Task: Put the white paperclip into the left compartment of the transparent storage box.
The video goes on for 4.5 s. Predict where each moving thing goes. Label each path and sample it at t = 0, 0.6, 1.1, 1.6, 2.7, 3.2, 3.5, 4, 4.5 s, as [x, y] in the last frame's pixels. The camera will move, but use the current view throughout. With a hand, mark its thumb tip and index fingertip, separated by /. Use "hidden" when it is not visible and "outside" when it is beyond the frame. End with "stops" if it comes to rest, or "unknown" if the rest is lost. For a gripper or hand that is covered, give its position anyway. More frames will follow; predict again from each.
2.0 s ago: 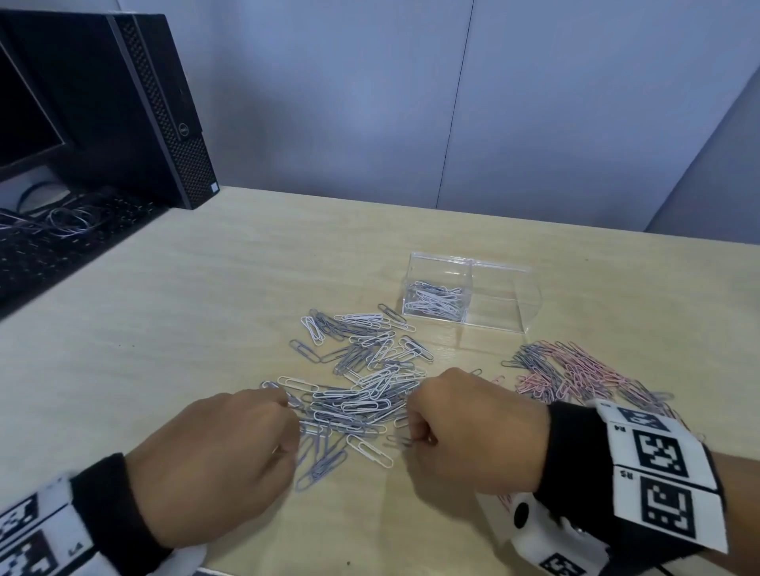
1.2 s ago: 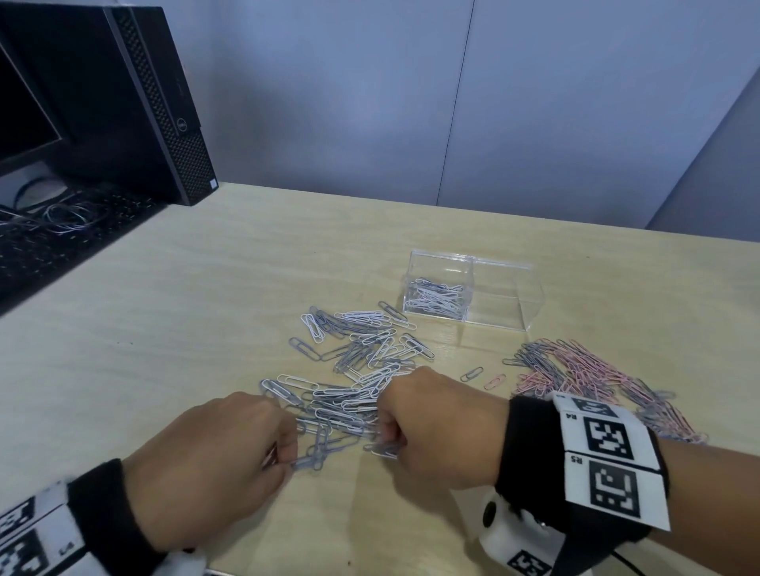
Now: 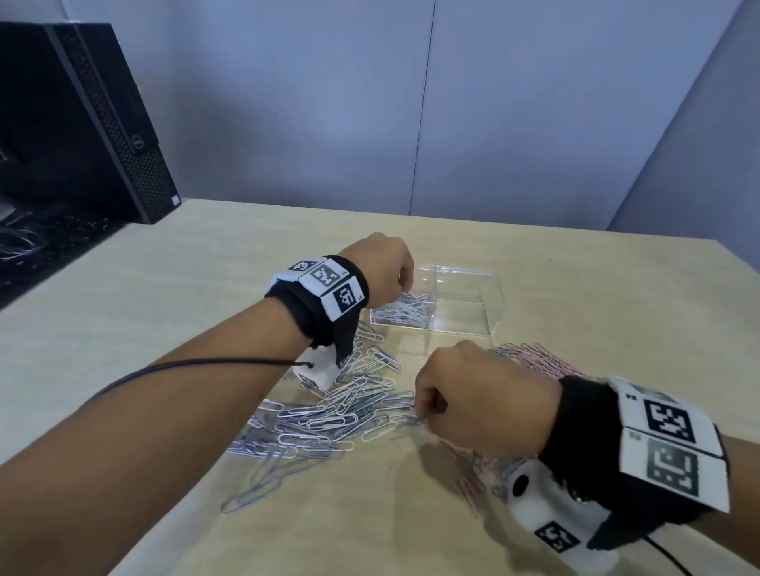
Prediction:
white paperclip: [383, 342] [392, 263] hidden hidden hidden hidden hidden hidden hidden
white paperclip: [270, 406] [270, 406] [228, 412] [241, 411] [324, 302] hidden hidden hidden hidden
white paperclip: hidden hidden hidden [401, 390] [401, 387] [426, 309] [408, 286] hidden hidden
left hand: [392, 284]/[409, 289] [293, 343]/[302, 337] [250, 422]/[264, 408] [238, 414]/[252, 410] [337, 307]/[339, 311] [388, 281]/[406, 278] [317, 305]/[332, 304] [241, 356]/[261, 349] [283, 334]/[296, 335]
right hand: [433, 414]/[424, 424] [414, 266]/[410, 273] [417, 305]/[408, 316] [389, 398]/[385, 389] [413, 371]/[401, 379] [430, 308]/[427, 309] [414, 275]/[412, 278] [394, 325]/[394, 331] [397, 365]/[395, 353]

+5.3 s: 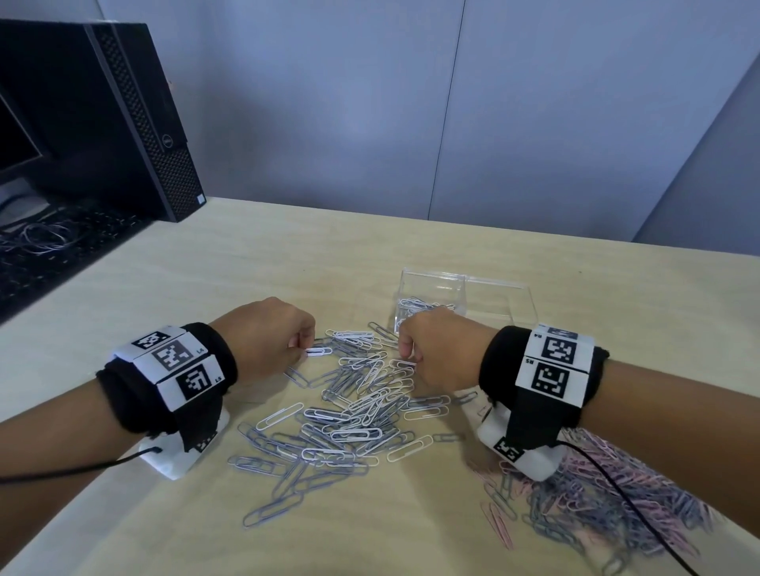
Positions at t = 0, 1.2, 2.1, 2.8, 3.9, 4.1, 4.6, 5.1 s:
white paperclip: [404, 363] [401, 358] [413, 275] hidden hidden hidden hidden hidden
white paperclip: [280, 416] [280, 416] [280, 416] [280, 416] [286, 411] [289, 411] [384, 289] hidden
white paperclip: hidden hidden hidden hidden [412, 381] [434, 369] [455, 317] [451, 287]
left hand: [300, 349]/[307, 353] [395, 285]/[410, 283] [269, 417]/[271, 413] [277, 488]/[279, 468] [282, 411]/[272, 412] [274, 411]/[269, 421] [364, 296]/[380, 288] [410, 302]/[421, 283]
right hand: [415, 378]/[408, 357] [421, 357]/[414, 363] [438, 289]/[425, 289] [418, 445]/[407, 452] [429, 377]/[398, 375] [451, 357]/[436, 370] [460, 315]/[461, 328] [471, 283]/[454, 288]

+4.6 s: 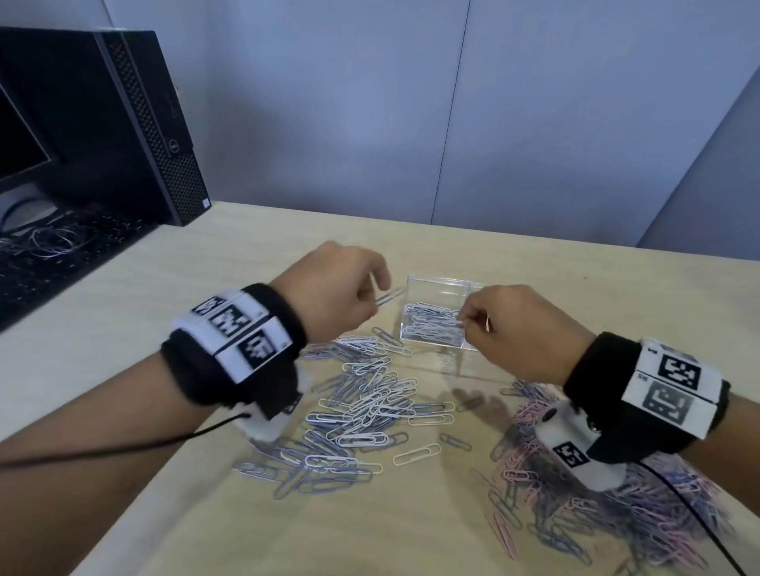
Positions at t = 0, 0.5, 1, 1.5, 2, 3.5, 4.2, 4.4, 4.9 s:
white paperclip: [460, 323] [455, 293] hidden hidden hidden hidden hidden hidden hidden
blue paperclip: [255, 470] [255, 470] [255, 470] [268, 451] [272, 441] hidden hidden hidden hidden
pale paperclip: hidden hidden hidden hidden [427, 392] [430, 410] [429, 291] hidden hidden
left hand: [369, 302]/[384, 294] [414, 308]/[425, 289] [301, 399]/[307, 390] [257, 467]/[269, 435] [263, 451]/[254, 442] [431, 299]/[438, 293] [306, 490]/[297, 452] [307, 509]/[299, 467] [315, 464]/[306, 452]
right hand: [465, 321]/[465, 334] [475, 289]/[458, 294] [452, 299]/[433, 300] [430, 398]/[417, 382] [442, 388]/[421, 387] [444, 405]/[435, 410] [447, 292]/[441, 298] [440, 297]/[432, 294] [506, 434]/[488, 437]

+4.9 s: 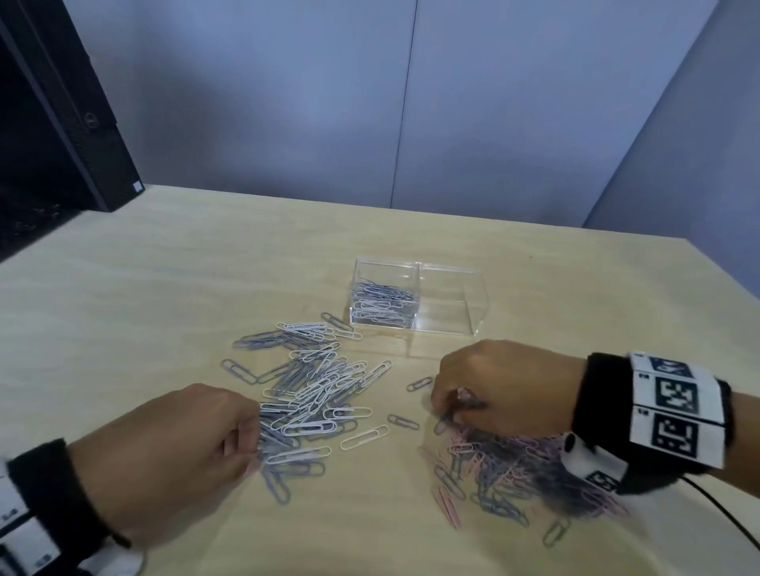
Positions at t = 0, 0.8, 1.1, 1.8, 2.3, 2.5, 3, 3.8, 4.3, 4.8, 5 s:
blue paperclip: [444, 424] [410, 272] hidden hidden hidden hidden hidden hidden hidden hidden hidden
white paperclip: [363, 437] [363, 437] [363, 437] [358, 441] [368, 453] [354, 454] [318, 457] [389, 273] hidden hidden hidden
blue paperclips: [304, 469] [304, 469] [304, 469] [304, 469] [281, 485] [270, 493] [269, 488] [276, 473] [350, 355] [395, 281] hidden
left hand: [258, 457]/[248, 445] [262, 448]/[252, 446] [259, 440]/[258, 438] [269, 512]/[270, 503] [257, 501]/[258, 496] [252, 501]/[263, 484] [251, 491]/[266, 476] [266, 474]/[259, 468] [311, 360]/[319, 364] [379, 278]/[388, 286] [375, 277]/[391, 267]
right hand: [452, 410]/[435, 415] [418, 267]/[414, 273] [398, 276]/[396, 290] [371, 441]/[369, 442] [386, 458]/[369, 456] [368, 451]/[370, 456] [340, 453]/[326, 454] [390, 278]/[389, 279] [408, 264]/[403, 262] [417, 279]/[409, 268] [412, 305]/[399, 315]

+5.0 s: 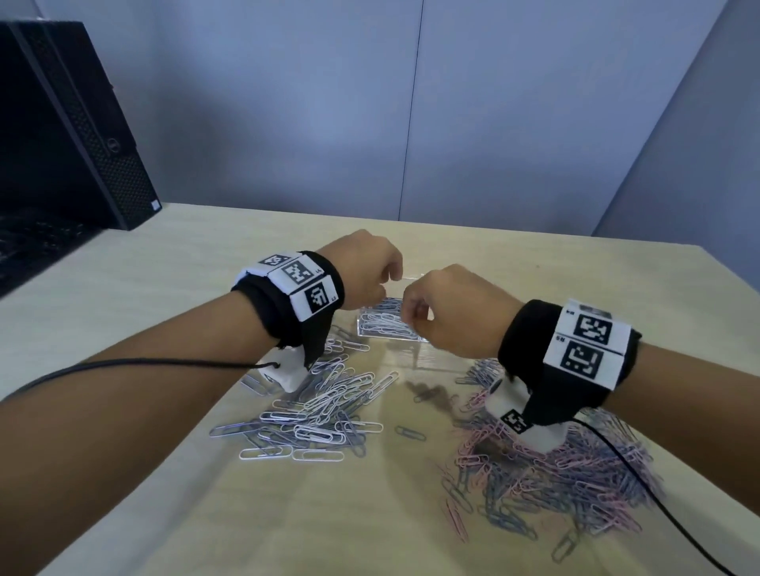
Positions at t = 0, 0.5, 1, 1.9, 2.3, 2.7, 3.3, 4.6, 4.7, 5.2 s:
white paperclip: [382, 385] [383, 398] [389, 399] [397, 397] [381, 393] [383, 387] [392, 392] hidden hidden hidden
white paperclip: [265, 453] [265, 453] [265, 453] [266, 453] [261, 500] [258, 550] [258, 550] [273, 534] [277, 519] hidden
white paperclip: hidden hidden hidden hidden hidden [254, 371] [386, 280] hidden hidden hidden
left hand: [381, 289]/[397, 280] [242, 417]/[247, 413] [219, 438]/[218, 441] [258, 454]/[265, 446] [253, 447]/[244, 457] [280, 371]/[274, 382] [389, 266]/[387, 272] [260, 520]/[267, 509] [264, 506]/[270, 498] [232, 361]/[249, 376]
right hand: [417, 317]/[404, 327] [399, 381]/[392, 391] [408, 386]/[392, 392] [409, 372]/[396, 387] [393, 385]/[414, 388] [397, 388]/[387, 380] [406, 388]/[406, 391] [363, 364]/[357, 369] [355, 420]/[355, 417] [375, 439]/[351, 422]

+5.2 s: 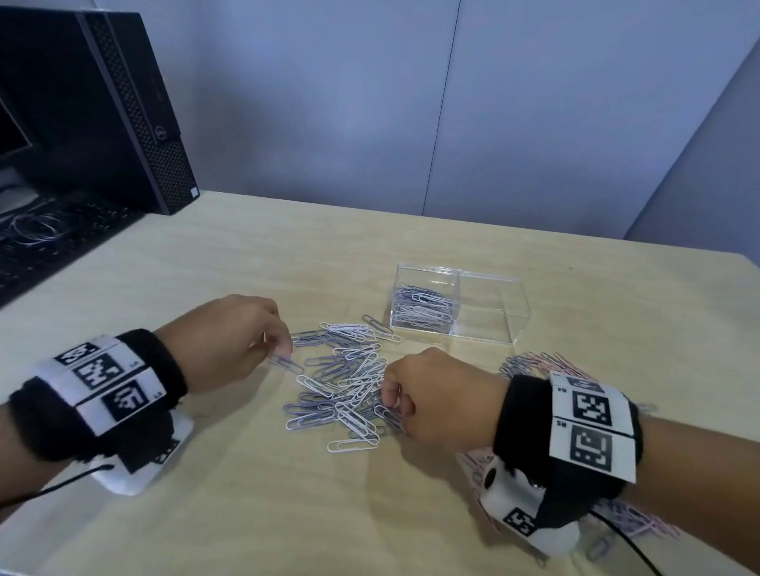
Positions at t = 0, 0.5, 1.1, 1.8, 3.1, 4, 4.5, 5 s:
blue paperclip: [286, 363] [295, 367] [320, 322] hidden hidden hidden hidden hidden
white paperclip: hidden hidden hidden hidden [297, 431] [299, 426] [299, 426] [373, 317]
left hand: [272, 343]/[288, 358] [287, 363]/[284, 367] [318, 325]/[329, 314] [425, 285]/[437, 283] [301, 393]/[299, 392] [302, 412]/[298, 407] [290, 407]/[290, 409] [359, 320]/[356, 324]
right hand: [408, 426]/[385, 409] [415, 422]/[412, 428] [450, 271]/[434, 280] [450, 398]/[441, 404] [405, 412]/[387, 404] [398, 386]/[401, 395] [440, 289]/[434, 297] [468, 283]/[449, 290]

